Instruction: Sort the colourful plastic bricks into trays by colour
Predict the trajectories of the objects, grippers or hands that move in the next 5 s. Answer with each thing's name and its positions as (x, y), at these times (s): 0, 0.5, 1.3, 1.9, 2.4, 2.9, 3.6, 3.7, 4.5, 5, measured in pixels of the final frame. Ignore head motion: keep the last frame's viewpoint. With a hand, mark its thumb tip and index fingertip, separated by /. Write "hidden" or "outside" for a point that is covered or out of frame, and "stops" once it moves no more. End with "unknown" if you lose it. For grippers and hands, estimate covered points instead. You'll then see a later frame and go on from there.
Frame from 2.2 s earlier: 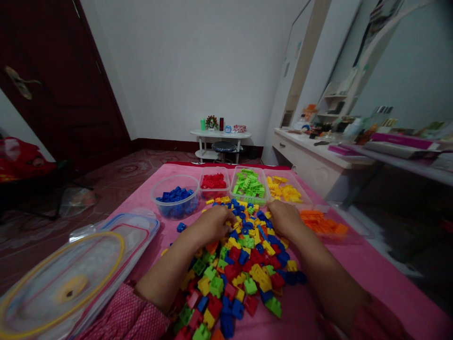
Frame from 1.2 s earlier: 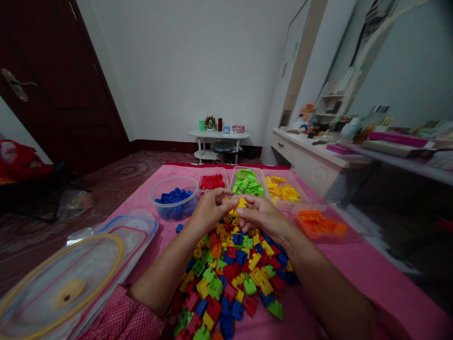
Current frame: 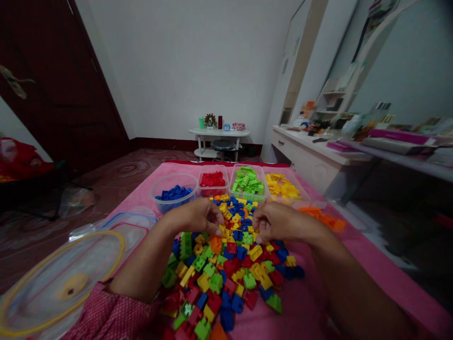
orange brick: (215, 245) (217, 215) hidden hidden hidden hidden hidden hidden hidden hidden
left hand: (220, 233)/(224, 228) (221, 229)/(226, 216) (239, 207)/(239, 202) (234, 207)/(235, 204) (228, 203)/(230, 203) (230, 204)/(230, 204) (218, 203)/(218, 200) (217, 214)/(220, 203) (211, 212)/(213, 209) (217, 239)/(223, 233)
right hand: (260, 240)/(257, 232) (234, 237)/(232, 214) (324, 206)/(320, 202) (253, 290)/(253, 287) (251, 188)/(242, 195) (303, 186)/(307, 197) (267, 210)/(270, 209) (251, 223)/(249, 213) (253, 233)/(243, 223) (255, 253)/(247, 244)

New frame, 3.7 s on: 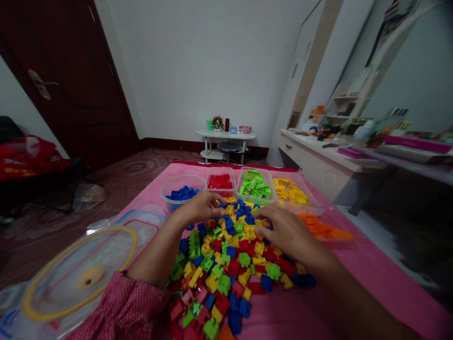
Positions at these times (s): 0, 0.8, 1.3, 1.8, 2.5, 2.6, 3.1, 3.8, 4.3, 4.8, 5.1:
pile of mixed colourful bricks: (232, 261) (232, 261) (232, 261) (232, 261) (232, 261) (232, 261) (232, 261) (232, 261) (244, 250) (236, 253) (239, 246)
handful of yellow bricks: hidden hidden hidden (249, 223) (249, 222) (249, 224) (252, 224) (277, 196) hidden hidden hidden
left hand: (226, 216)/(229, 205) (219, 214)/(222, 211) (225, 241)/(231, 235) (248, 214)/(244, 219) (251, 207)/(248, 212) (253, 210)/(248, 211) (253, 204)/(253, 210) (212, 171)/(212, 178) (204, 167)/(204, 174) (215, 177)/(215, 186) (216, 181)/(215, 190)
right hand: (260, 227)/(257, 217) (262, 237)/(251, 227) (263, 257)/(254, 249) (254, 222)/(252, 221) (256, 213)/(249, 209) (255, 210)/(247, 210) (256, 210)/(248, 207) (269, 183)/(268, 180) (159, 329)/(165, 303) (225, 236)/(223, 229) outside/(187, 332)

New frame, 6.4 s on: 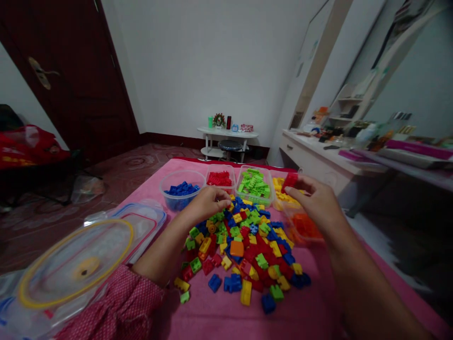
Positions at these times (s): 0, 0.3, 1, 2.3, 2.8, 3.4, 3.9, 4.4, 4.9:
red brick: (290, 181) (274, 191) hidden hidden hidden hidden hidden hidden hidden
handful of green bricks: hidden hidden hidden (246, 224) (235, 213) (252, 208) (263, 195) (259, 180) hidden
left hand: (231, 204)/(231, 206) (239, 201)/(239, 201) (228, 168)/(224, 158) (221, 214)/(225, 209) (245, 207)/(246, 196) (242, 200)/(242, 199) (238, 218)/(242, 213) (235, 218)/(241, 213) (220, 207)/(229, 206)
right hand: (283, 188)/(283, 182) (271, 197)/(272, 191) (262, 197)/(260, 192) (243, 228)/(242, 223) (246, 206)/(239, 196) (257, 203)/(252, 196) (262, 197)/(258, 195) (259, 177)/(258, 170) (239, 218)/(233, 216)

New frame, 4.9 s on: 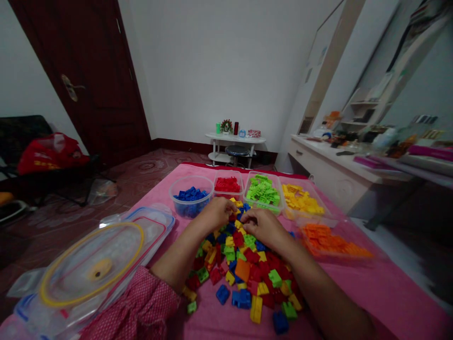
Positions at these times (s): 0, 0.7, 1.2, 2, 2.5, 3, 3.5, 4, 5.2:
handful of blue bricks: hidden hidden hidden (242, 206) (193, 185) hidden hidden hidden hidden
red brick: hidden hidden hidden hidden hidden hidden hidden (248, 209) (234, 181)
left hand: (228, 214)/(237, 213) (235, 230)/(238, 225) (202, 224)/(211, 221) (240, 194)/(248, 199) (183, 173)/(193, 175) (196, 173)/(203, 170) (219, 211)/(226, 208) (228, 207)/(234, 203) (238, 171)/(237, 171)
right hand: (247, 226)/(241, 223) (247, 224)/(232, 217) (247, 225)/(240, 220) (252, 206)/(246, 193) (249, 205)/(246, 194) (246, 211)/(240, 206) (238, 243)/(231, 234) (246, 216)/(243, 207) (263, 201)/(258, 199)

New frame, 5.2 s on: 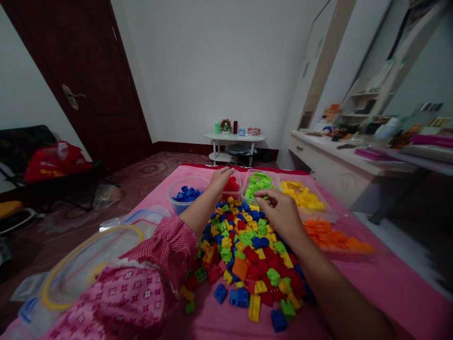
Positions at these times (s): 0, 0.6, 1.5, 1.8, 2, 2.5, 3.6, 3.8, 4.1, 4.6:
small red brick: hidden hidden (235, 207) (228, 178) hidden hidden hidden hidden hidden hidden
left hand: (234, 170)/(234, 169) (234, 217)/(235, 216) (247, 195)/(246, 199) (230, 178)/(229, 179) (226, 178)/(225, 174) (239, 213)/(243, 208) (223, 223)/(229, 221) (223, 224)/(229, 220) (222, 223)/(229, 221) (224, 221)/(230, 216)
right hand: (259, 199)/(254, 197) (240, 227)/(236, 221) (255, 205)/(250, 195) (256, 205)/(251, 201) (256, 206)/(251, 202) (261, 225)/(254, 217) (251, 241)/(241, 236) (251, 241)/(239, 233) (246, 251)/(233, 252) (244, 252)/(235, 253)

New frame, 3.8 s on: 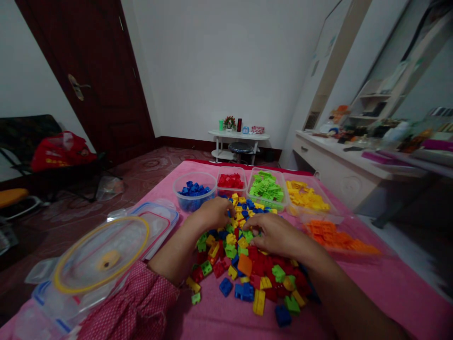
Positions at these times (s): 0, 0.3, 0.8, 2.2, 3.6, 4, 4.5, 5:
pile of mixed colourful bricks: (246, 253) (246, 253) (246, 253) (246, 253) (256, 254) (247, 252) (237, 252) (237, 252)
left hand: (228, 220)/(234, 217) (228, 219)/(234, 218) (229, 217)/(234, 213) (235, 214)/(237, 211) (235, 213)/(237, 211) (235, 213)/(238, 211) (236, 205)/(236, 205) (233, 205)/(235, 209)
right hand: (256, 238)/(245, 229) (252, 247)/(239, 247) (250, 248)/(240, 248) (250, 249)/(246, 253) (307, 322)/(314, 263) (265, 292)/(265, 244) (244, 220)/(242, 206) (253, 198)/(249, 196)

